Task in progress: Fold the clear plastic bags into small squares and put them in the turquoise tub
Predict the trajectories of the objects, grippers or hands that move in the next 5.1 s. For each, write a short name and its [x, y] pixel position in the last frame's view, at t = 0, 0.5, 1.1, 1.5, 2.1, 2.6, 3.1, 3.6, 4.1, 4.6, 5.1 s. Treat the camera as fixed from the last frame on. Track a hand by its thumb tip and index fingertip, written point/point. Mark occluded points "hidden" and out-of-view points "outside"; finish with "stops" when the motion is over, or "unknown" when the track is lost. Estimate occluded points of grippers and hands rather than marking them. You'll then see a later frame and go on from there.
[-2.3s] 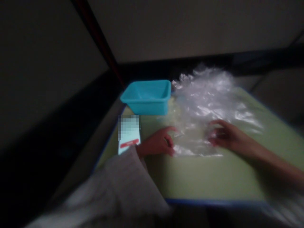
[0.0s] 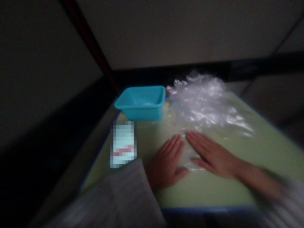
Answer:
clear plastic bag: [189, 151] [189, 151] [188, 151] [189, 151] [189, 151] [191, 151] [192, 151] [193, 142] [196, 139] [197, 153] [195, 154]
left hand: [190, 172]/[186, 145] [192, 177]/[185, 146] [191, 166]/[187, 141] [194, 171]/[188, 142] [193, 172]/[187, 143] [186, 169]/[191, 161] [187, 178]/[191, 159] [183, 168]/[187, 156] [175, 139]/[172, 146] [174, 137]/[169, 142] [178, 158]/[174, 135]
right hand: [194, 163]/[187, 138] [194, 168]/[189, 138] [192, 158]/[186, 135] [191, 163]/[187, 137] [196, 160]/[192, 134] [210, 177]/[213, 177] [215, 166]/[205, 164] [215, 148]/[209, 147] [219, 133]/[220, 137] [213, 133]/[219, 139] [208, 134]/[211, 138]

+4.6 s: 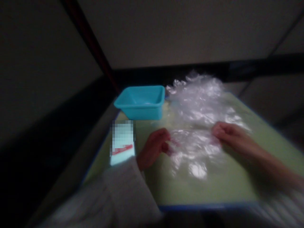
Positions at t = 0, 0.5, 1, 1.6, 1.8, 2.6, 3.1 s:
clear plastic bag: [195, 152] [193, 153] [187, 159] [186, 159] [188, 158] [190, 159] [191, 160]
left hand: [173, 136]/[168, 141] [177, 157]/[172, 135] [164, 133]/[158, 122] [159, 130]/[156, 124] [163, 133]/[160, 127] [172, 139]/[169, 130] [180, 146]/[179, 136]
right hand: [211, 132]/[217, 138] [207, 134]/[209, 137] [217, 169]/[227, 172] [204, 175]/[190, 138] [206, 175]/[194, 138] [202, 158]/[191, 137] [198, 142]/[195, 150]

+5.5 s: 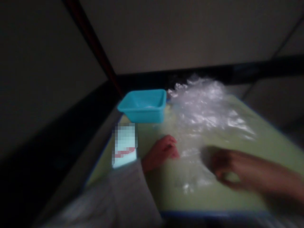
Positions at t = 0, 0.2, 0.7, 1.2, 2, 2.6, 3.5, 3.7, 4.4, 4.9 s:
clear plastic bag: [193, 165] [193, 165] [192, 164] [190, 158] [191, 144] stops
left hand: [176, 149]/[176, 146] [175, 149]/[176, 147] [176, 150]/[176, 148] [175, 150]/[177, 149] [176, 146]/[175, 143] [170, 145]/[171, 138] [173, 149]/[171, 138] stops

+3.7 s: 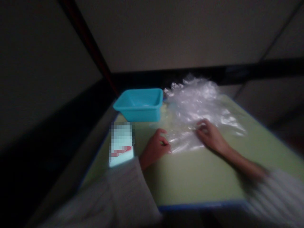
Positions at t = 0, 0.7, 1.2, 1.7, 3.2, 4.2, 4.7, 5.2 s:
left hand: [168, 147]/[167, 136] [168, 147]/[167, 136] [168, 147]/[168, 137] [168, 147]/[167, 136] [169, 155]/[169, 140] [168, 153]/[167, 136] [168, 144]/[170, 134] [207, 162]/[195, 136]
right hand: [196, 131]/[197, 127] [196, 132]/[196, 126] [187, 155]/[186, 132] [187, 157]/[188, 131] [187, 156]/[187, 132] [187, 157]/[188, 131] [187, 157]/[187, 131] [189, 156]/[186, 135]

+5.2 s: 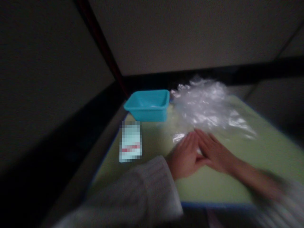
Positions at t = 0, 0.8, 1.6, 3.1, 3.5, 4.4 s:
clear plastic bag: [190, 143] [192, 143] [190, 143] [190, 143] [188, 155] [184, 151]
left hand: [212, 163]/[201, 137] [199, 156]/[187, 136] [188, 159]/[181, 136] [168, 147]/[173, 127] [174, 151]/[183, 140] [197, 200]/[204, 166]
right hand: [195, 156]/[192, 136] [194, 155]/[194, 132] [194, 157]/[194, 133] [211, 141]/[208, 143] [210, 161]/[206, 167] [207, 148]/[206, 154]

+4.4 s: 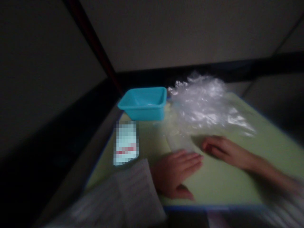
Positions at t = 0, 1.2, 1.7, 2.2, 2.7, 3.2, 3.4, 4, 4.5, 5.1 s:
clear plastic bag: [183, 151] [187, 154] [191, 159] [190, 159] [188, 158] [194, 165] [194, 163] [193, 165] [191, 163] [193, 155]
left hand: [198, 203]/[204, 166] [203, 212]/[210, 173] [208, 224]/[221, 181] [205, 216]/[214, 181] [204, 213]/[214, 182] [178, 146]/[188, 148] [178, 139]/[185, 149] [183, 147]/[188, 158] [181, 150]/[186, 158] [179, 155]/[184, 158]
right hand: [207, 148]/[206, 153] [206, 146]/[205, 152] [199, 192]/[177, 166] [192, 172]/[175, 150] [186, 159]/[175, 141] [198, 138]/[187, 135] [208, 175]/[205, 172] [207, 183]/[207, 185] [209, 187]/[201, 183] [204, 154]/[207, 158]

